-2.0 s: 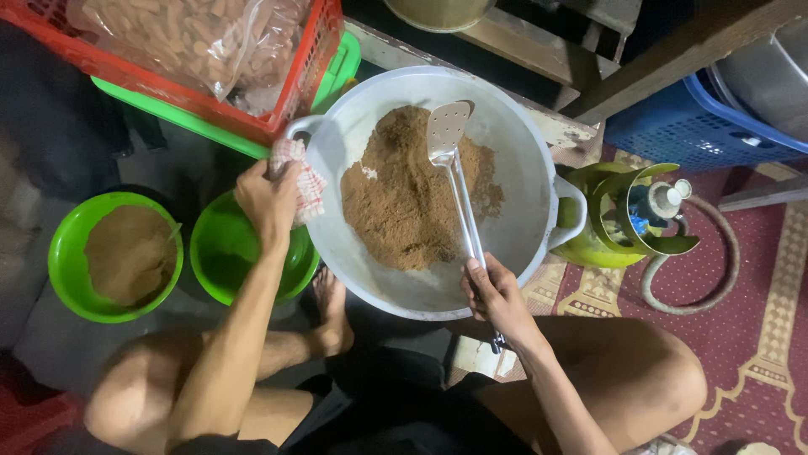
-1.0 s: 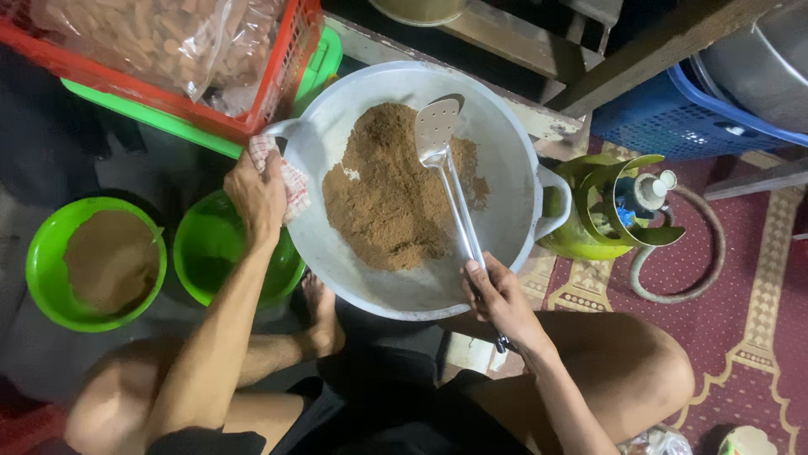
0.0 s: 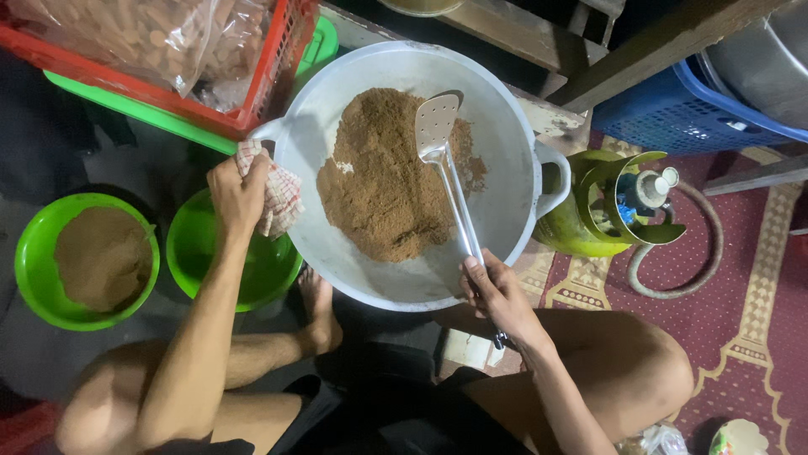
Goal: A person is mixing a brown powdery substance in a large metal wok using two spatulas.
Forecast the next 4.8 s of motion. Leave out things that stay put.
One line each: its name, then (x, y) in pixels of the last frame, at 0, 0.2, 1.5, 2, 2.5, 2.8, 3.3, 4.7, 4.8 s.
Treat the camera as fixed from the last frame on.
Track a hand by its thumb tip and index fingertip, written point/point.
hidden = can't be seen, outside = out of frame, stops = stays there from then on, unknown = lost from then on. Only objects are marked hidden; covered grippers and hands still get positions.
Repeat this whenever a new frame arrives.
red and white checked cloth: (274, 192) (276, 193) (273, 188) (249, 186) (171, 148) (122, 35) (217, 39) (199, 57) (199, 57)
perforated metal spatula: (449, 187) (448, 188) (465, 189) (460, 193) (449, 195) (449, 189) (448, 184) (420, 206) (409, 203)
solid metal spatula: (458, 188) (457, 189) (473, 191) (471, 194) (462, 195) (462, 188) (459, 183) (438, 202) (431, 198)
left hand: (265, 151)/(261, 181) (268, 148)/(263, 179) (263, 144)/(256, 173) (215, 154)/(228, 165) (108, 117)/(129, 122) (74, 2)/outside (242, 65)/outside (418, 259)/(425, 240) (419, 264)/(421, 253)
right hand: (467, 258)/(460, 274) (467, 258)/(459, 275) (477, 257)/(469, 272) (479, 258)/(470, 274) (472, 261)/(463, 274) (472, 256)/(464, 268) (467, 247)/(460, 261) (419, 249)/(404, 263) (418, 249)/(407, 255)

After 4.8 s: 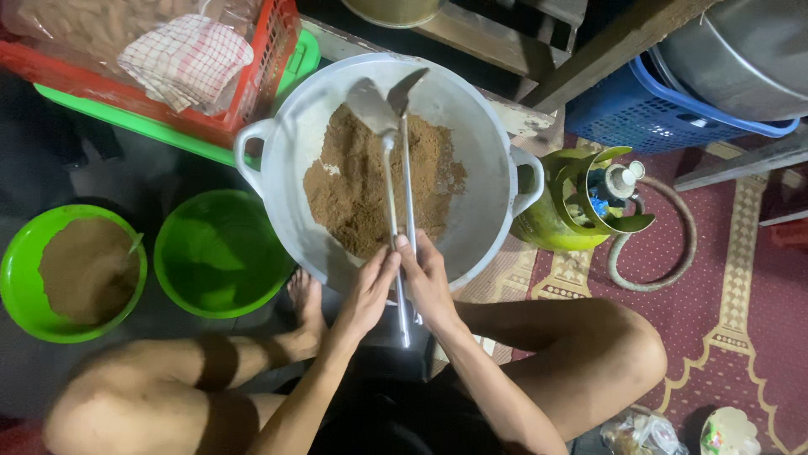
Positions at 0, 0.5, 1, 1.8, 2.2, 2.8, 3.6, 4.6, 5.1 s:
perforated metal spatula: (390, 196) (290, 183) (276, 194) (281, 201) (284, 203) (302, 203) (297, 165) (317, 193) (315, 178)
solid metal spatula: (409, 187) (482, 188) (474, 130) (497, 117) (453, 164) (489, 158) (485, 197) (485, 191) (506, 179)
left hand: (401, 252)/(404, 244) (284, 272)/(291, 269) (265, 283)/(279, 261) (264, 285)/(284, 279) (266, 286)/(286, 281) (276, 275)/(277, 280) (243, 199)/(222, 207) (284, 201)/(267, 226) (274, 228)/(256, 231)
right hand: (399, 235)/(389, 243) (504, 241)/(511, 224) (525, 145)/(527, 148) (560, 146)/(550, 116) (506, 172)/(493, 167) (550, 177)/(563, 201) (556, 260)/(525, 214) (553, 254)/(540, 228) (569, 243)/(550, 206)

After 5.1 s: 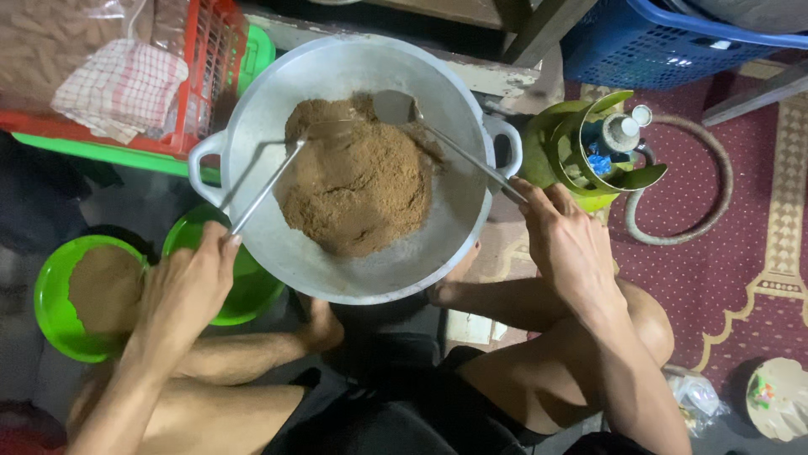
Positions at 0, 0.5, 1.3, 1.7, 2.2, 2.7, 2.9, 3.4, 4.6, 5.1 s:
perforated metal spatula: (269, 186) (235, 193) (301, 217) (249, 171) (267, 157) (296, 206) (285, 213) (214, 209) (302, 246) (306, 230)
solid metal spatula: (468, 157) (451, 162) (459, 160) (456, 158) (459, 158) (456, 157) (456, 159) (456, 158) (443, 163) (445, 158)
left hand: (234, 245)/(218, 250) (181, 220)/(182, 233) (273, 262)/(271, 265) (210, 221)/(188, 226) (225, 164)/(207, 176) (254, 240)/(255, 252) (249, 270)/(231, 273) (152, 247)/(116, 268) (284, 260)/(285, 285) (282, 262)/(290, 284)
right hand: (545, 218)/(520, 180) (534, 220)/(504, 183) (520, 211)/(510, 193) (524, 211)/(511, 184) (525, 214)/(515, 184) (522, 213)/(513, 193) (523, 213)/(510, 183) (526, 212)/(512, 187) (518, 220)/(507, 190) (517, 214)/(505, 185)

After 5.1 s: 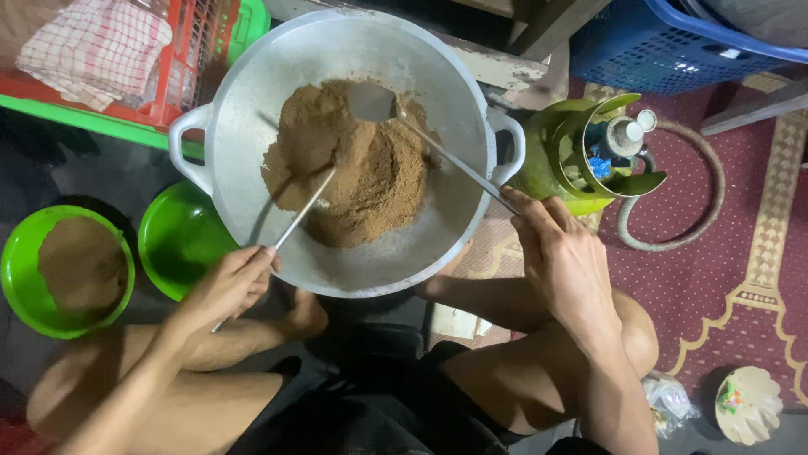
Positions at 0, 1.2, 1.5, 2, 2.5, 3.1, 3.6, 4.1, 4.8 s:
perforated metal spatula: (297, 219) (277, 227) (284, 238) (245, 194) (222, 135) (277, 159) (208, 171) (240, 218) (262, 206)
solid metal spatula: (449, 155) (474, 170) (451, 184) (447, 176) (470, 189) (448, 201) (466, 146) (446, 186) (450, 156)
left hand: (270, 251)/(277, 274) (241, 252)/(223, 264) (244, 264)/(247, 273) (207, 252)/(190, 257) (175, 151)/(155, 182) (239, 179)/(214, 199) (145, 231)/(118, 238) (205, 234)/(180, 234) (216, 248)/(197, 258)
right hand: (520, 221)/(511, 190) (550, 229)/(508, 184) (495, 225)/(477, 210) (505, 211)/(496, 200) (514, 200)/(538, 217) (525, 241)/(503, 212) (531, 200)/(515, 168) (484, 204)/(484, 208) (528, 209)/(508, 186)

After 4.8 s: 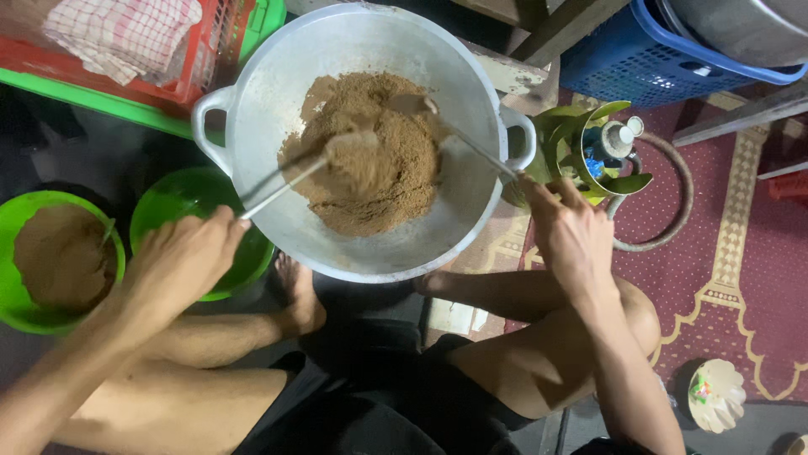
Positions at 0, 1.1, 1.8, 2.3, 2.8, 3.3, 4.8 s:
perforated metal spatula: (287, 187) (276, 175) (234, 168) (250, 198) (303, 194) (255, 159) (243, 155)
solid metal spatula: (473, 144) (458, 179) (442, 162) (475, 167) (452, 170) (488, 150) (453, 136)
left hand: (241, 226)/(218, 237) (243, 191)/(223, 218) (179, 206)/(136, 221) (209, 198)/(171, 208) (268, 208)/(246, 237) (201, 207)/(173, 220) (180, 202)/(152, 203)
right hand: (546, 195)/(528, 173) (537, 230)/(493, 184) (493, 186)/(486, 176) (526, 191)/(542, 211) (493, 207)/(483, 180) (561, 193)/(534, 169) (502, 160)/(481, 141)

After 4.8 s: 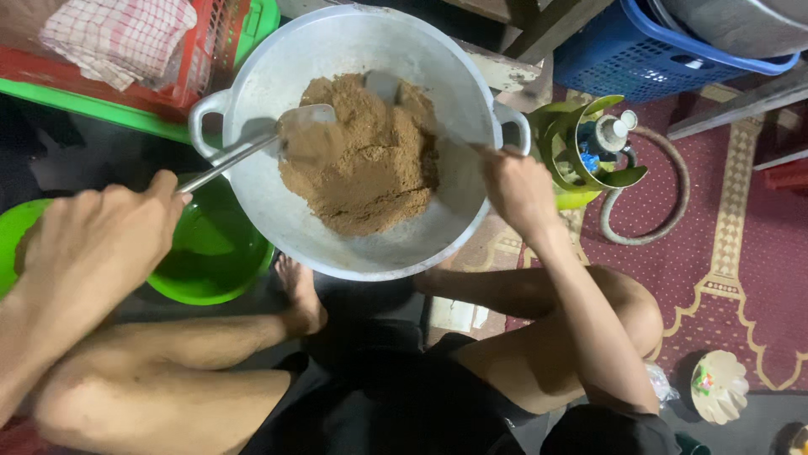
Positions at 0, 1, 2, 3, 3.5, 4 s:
perforated metal spatula: (240, 155) (263, 175) (225, 167) (237, 168) (228, 187) (284, 177)
solid metal spatula: (448, 133) (445, 188) (485, 195) (475, 150) (449, 198) (456, 201)
left hand: (178, 203)/(150, 206) (236, 172)/(206, 191) (156, 198)/(163, 205) (183, 208)/(154, 217) (193, 180)/(154, 187) (242, 191)/(219, 225)
right hand: (497, 155)/(476, 136) (476, 210)/(462, 192) (524, 202)/(547, 222) (537, 187)/(558, 179) (500, 186)/(486, 196) (487, 219)/(482, 210)

